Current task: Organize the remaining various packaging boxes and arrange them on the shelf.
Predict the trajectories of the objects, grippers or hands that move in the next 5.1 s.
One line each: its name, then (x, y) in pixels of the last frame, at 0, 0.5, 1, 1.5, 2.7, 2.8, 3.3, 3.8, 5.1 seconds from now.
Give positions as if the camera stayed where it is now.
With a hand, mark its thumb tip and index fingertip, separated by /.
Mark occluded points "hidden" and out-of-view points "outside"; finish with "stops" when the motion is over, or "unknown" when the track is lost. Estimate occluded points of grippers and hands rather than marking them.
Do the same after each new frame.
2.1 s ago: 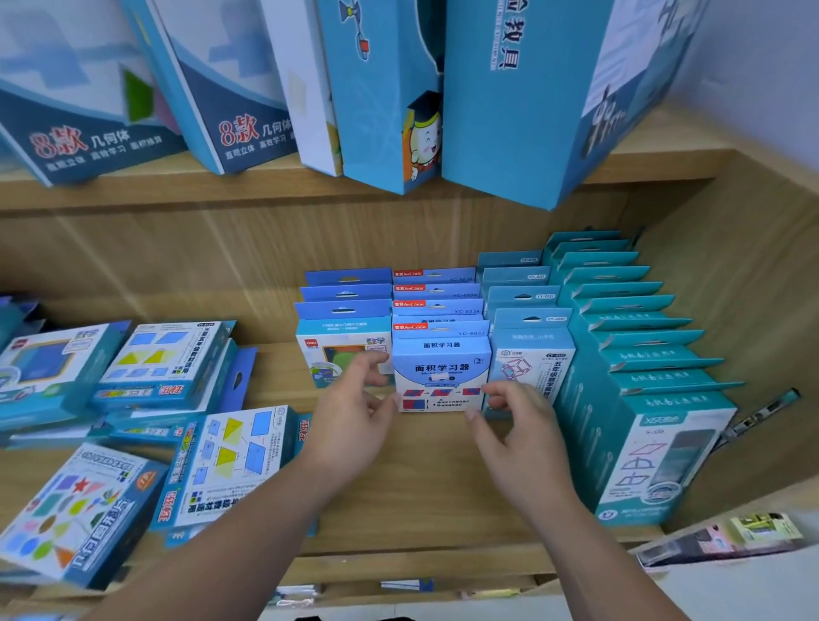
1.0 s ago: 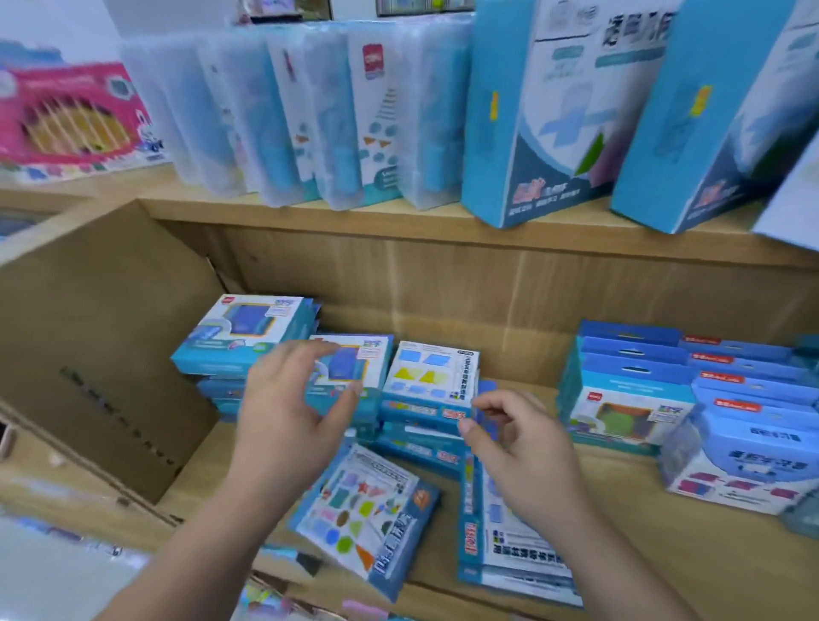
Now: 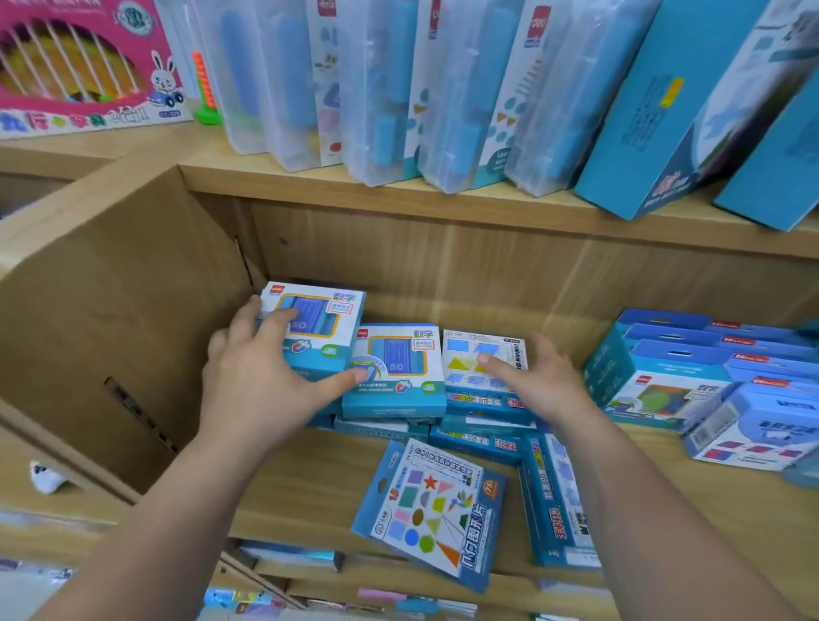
teal and white box with purple window: (311, 327) (318, 327) (380, 314) (531, 325) (537, 336) (580, 309) stops
teal and white box with purple window: (397, 368) (397, 368) (397, 368) (397, 368) (430, 379) (449, 374) (581, 341) (558, 356) (570, 356)
teal box with yellow and blue quadrilaterals: (561, 497) (561, 497) (561, 497) (561, 497) (561, 497) (561, 497) (561, 497) (561, 497) (622, 499)
left hand: (364, 368)/(293, 308) (361, 367)/(299, 310) (422, 363)/(361, 294) (482, 410)/(430, 331) (474, 425)/(433, 395) (488, 422)/(452, 394) (610, 425)/(554, 358) (544, 350)/(502, 300) (566, 413)/(546, 404)
right hand: (480, 354)/(520, 339) (451, 398)/(472, 379) (493, 313)/(498, 314) (579, 306)/(592, 296) (563, 337)/(569, 330) (555, 344)/(550, 366) (622, 327)/(635, 315) (589, 348)/(602, 317) (600, 498)/(577, 430)

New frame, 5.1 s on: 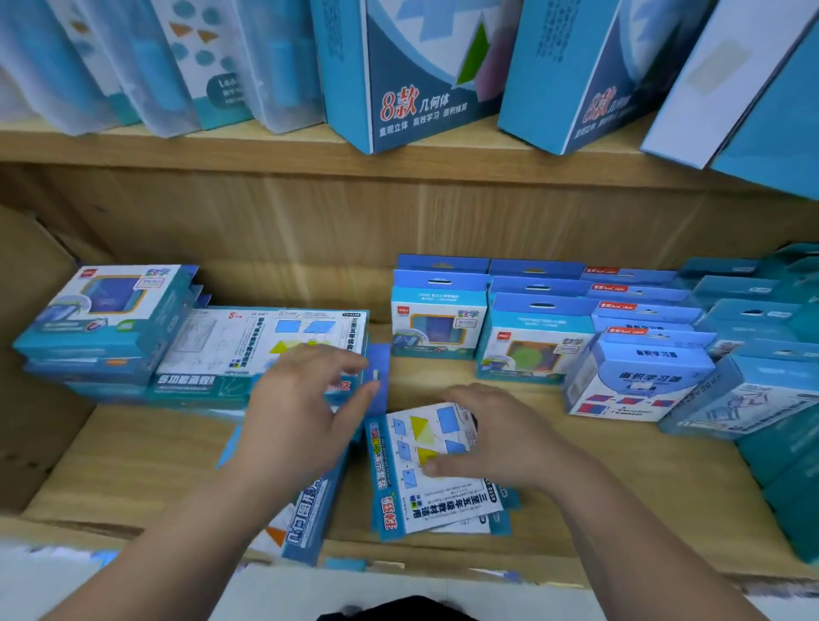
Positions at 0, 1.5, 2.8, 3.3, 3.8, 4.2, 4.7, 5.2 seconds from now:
teal and white box with purple window: (105, 307) (105, 307) (117, 302) (118, 301) (277, 306) (419, 314) (429, 339) (422, 335)
teal and white box with green disc: hidden hidden (302, 378) (302, 378) (302, 378) (302, 378) (302, 378) (331, 374)
teal box with yellow and blue quadrilaterals: (320, 335) (320, 335) (375, 445) (394, 467) (409, 475) stops
teal box with yellow and blue quadrilaterals: (433, 466) (549, 502) (541, 503) stops
teal box with yellow and blue quadrilaterals: (463, 524) (439, 498) (427, 543) stops
left hand: (372, 381)/(362, 371) (464, 559)/(425, 428) (159, 363)/(110, 319) (131, 338)/(77, 285) (262, 383)/(223, 276) (393, 407)/(366, 298) (363, 400)/(335, 352) (348, 422)/(333, 356)
right hand: (421, 465)/(432, 394) (519, 469)/(523, 417) (371, 536)/(380, 393) (376, 579)/(394, 413) (385, 317)/(367, 326) (464, 301)/(473, 285) (456, 335)/(467, 303) (449, 333)/(465, 296)

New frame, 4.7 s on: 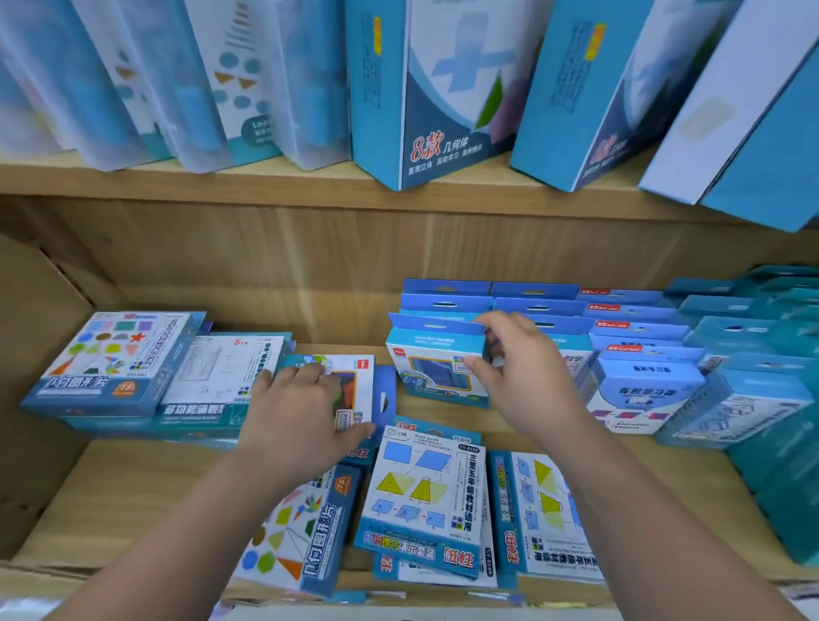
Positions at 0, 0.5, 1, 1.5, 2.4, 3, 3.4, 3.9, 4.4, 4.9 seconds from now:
teal and white box with green disc: (351, 393) (344, 397) (338, 397) (339, 381) (466, 364) (537, 390) (531, 378) stops
teal box with yellow and blue quadrilaterals: (425, 494) (425, 494) (425, 494) (425, 494) (425, 494) (453, 494) (449, 492) (434, 490) (398, 444) (289, 515)
teal box with yellow and blue quadrilaterals: hidden hidden hidden hidden (312, 402) (312, 402) (312, 402) (312, 402) (312, 402) (339, 404)
left hand: (376, 422)/(343, 374) (362, 445)/(342, 379) (329, 454)/(336, 342) (330, 446)/(336, 324) (481, 441)/(407, 312) (498, 487)/(455, 410) (495, 517)/(427, 413) (470, 511)/(412, 485) (386, 456)/(366, 405) (265, 515)/(259, 476)
right hand: (465, 356)/(474, 324) (458, 353)/(472, 317) (478, 352)/(485, 310) (473, 365)/(496, 316) (492, 377)/(504, 344) (563, 387)/(560, 344) (565, 382)/(575, 335) (485, 481)/(484, 463) (437, 441)/(452, 400) (336, 438)/(352, 371)

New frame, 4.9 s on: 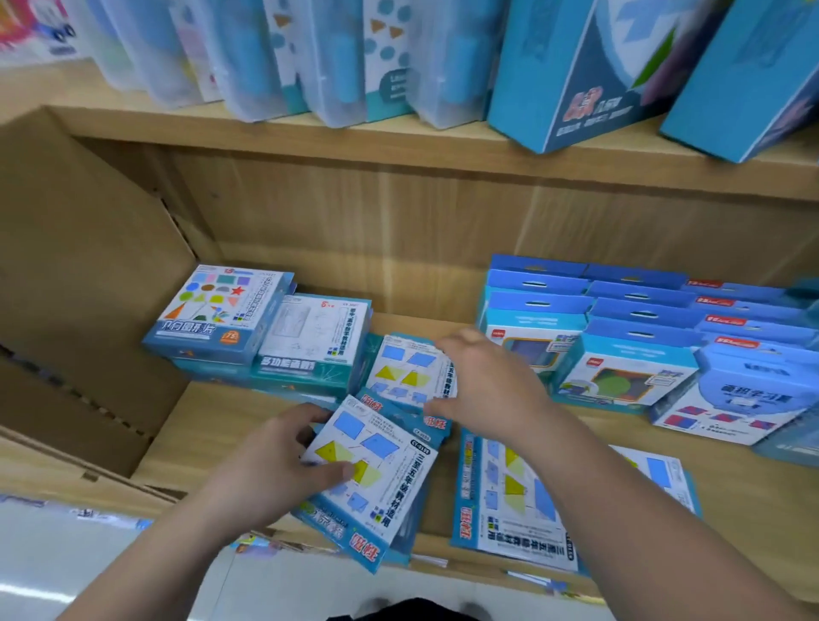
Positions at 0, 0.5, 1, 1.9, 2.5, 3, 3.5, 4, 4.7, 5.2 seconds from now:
teal box with yellow and blue quadrilaterals: (369, 474) (372, 483) (370, 482) (357, 480) (357, 480) (361, 476) (370, 467) (434, 362) (429, 310) (437, 309)
teal box with yellow and blue quadrilaterals: (409, 375) (418, 379) (422, 364) (424, 308) (425, 292) (438, 257) stops
left hand: (353, 470)/(347, 433) (377, 480)/(365, 388) (371, 480)/(361, 387) (326, 403)/(326, 366) (329, 401)/(328, 365) (348, 463)/(325, 440) (353, 468)/(348, 429) (372, 395)/(371, 346) (406, 329)/(378, 287) (425, 308)/(398, 292)
right hand: (419, 406)/(435, 343) (425, 441)/(434, 334) (424, 393)/(440, 334) (447, 306)/(453, 267) (446, 299)/(460, 275) (381, 473)/(433, 445) (380, 465)/(412, 413) (456, 360)/(472, 319) (452, 315)/(465, 270) (484, 337)/(502, 269)

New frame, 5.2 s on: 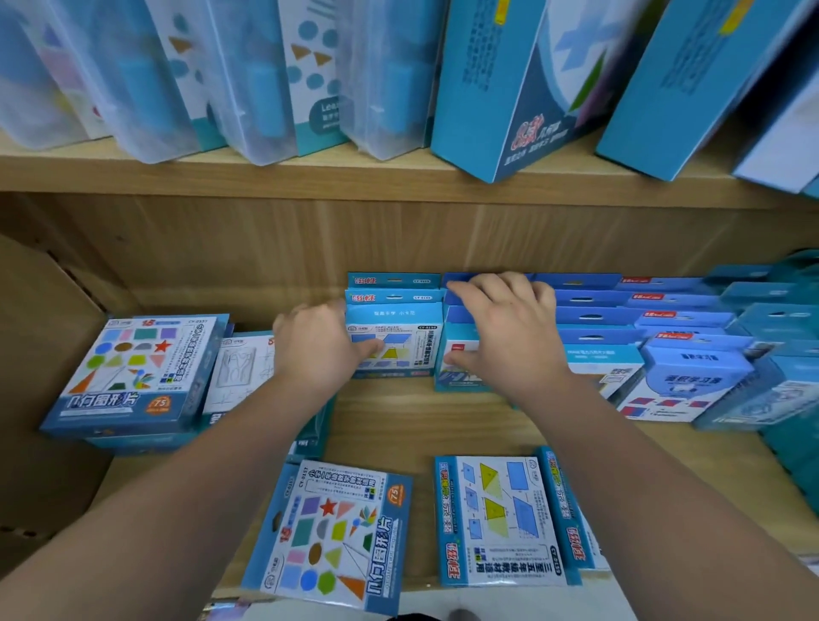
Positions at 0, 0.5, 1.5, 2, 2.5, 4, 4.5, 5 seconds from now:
teal box with yellow and blue quadrilaterals: (394, 333) (395, 309) stops
teal box with yellow and blue quadrilaterals: (569, 515) (569, 515) (739, 518) (752, 523) (733, 465) (509, 430) (457, 421) (380, 383)
teal box with yellow and blue quadrilaterals: (499, 520) (499, 520) (524, 489) (518, 496) (444, 403) (382, 339) (391, 354) (391, 318)
left hand: (382, 335)/(351, 320) (463, 467)/(430, 397) (575, 550)/(484, 418) (509, 466)/(498, 427) (416, 409)/(415, 383) (348, 356)/(335, 322) (364, 369)/(341, 333) (336, 369)/(352, 342)
right hand: (447, 358)/(456, 286) (530, 438)/(536, 391) (666, 526)/(646, 424) (664, 507)/(674, 439) (639, 452)/(652, 400) (515, 442)/(510, 392) (456, 431)/(450, 380) (384, 387)/(383, 329)

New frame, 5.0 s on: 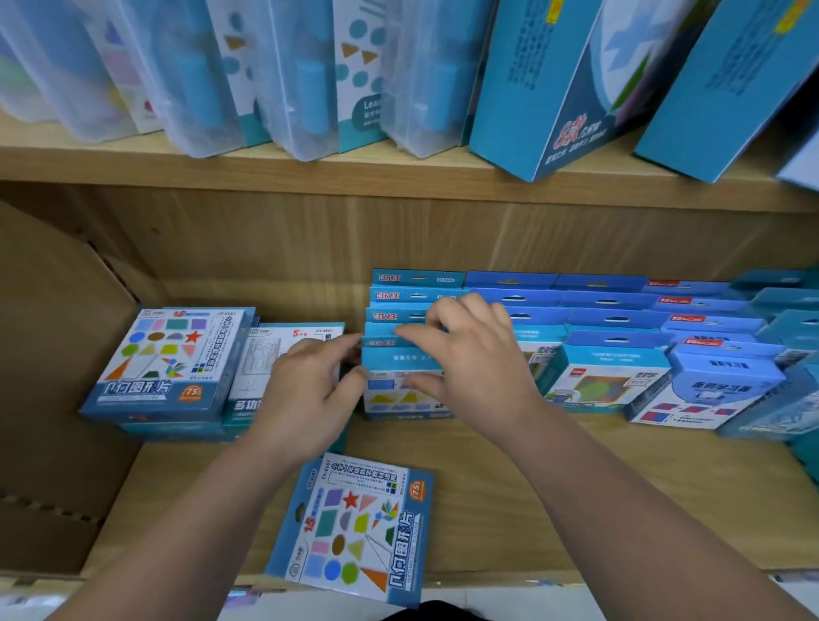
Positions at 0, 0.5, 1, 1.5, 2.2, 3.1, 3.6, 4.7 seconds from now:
blue box with multicolored shapes: (354, 526) (354, 526) (354, 526) (348, 530) (395, 520) (539, 500) (574, 518) (444, 573)
blue box with multicolored shapes: (171, 361) (171, 361) (171, 361) (188, 353) (199, 381) (503, 506) (526, 507) (493, 485)
left hand: (361, 364)/(376, 338) (378, 379)/(374, 350) (380, 391)/(351, 348) (232, 396)/(180, 361) (224, 425)/(182, 373) (532, 578)/(494, 511) (530, 528)/(470, 465) (204, 405)/(173, 374)
right hand: (407, 384)/(407, 326) (444, 386)/(470, 332) (449, 391)/(485, 324) (357, 568)/(370, 444) (419, 592)/(395, 453) (567, 492)/(549, 453) (574, 508)/(561, 464) (281, 437)/(300, 384)

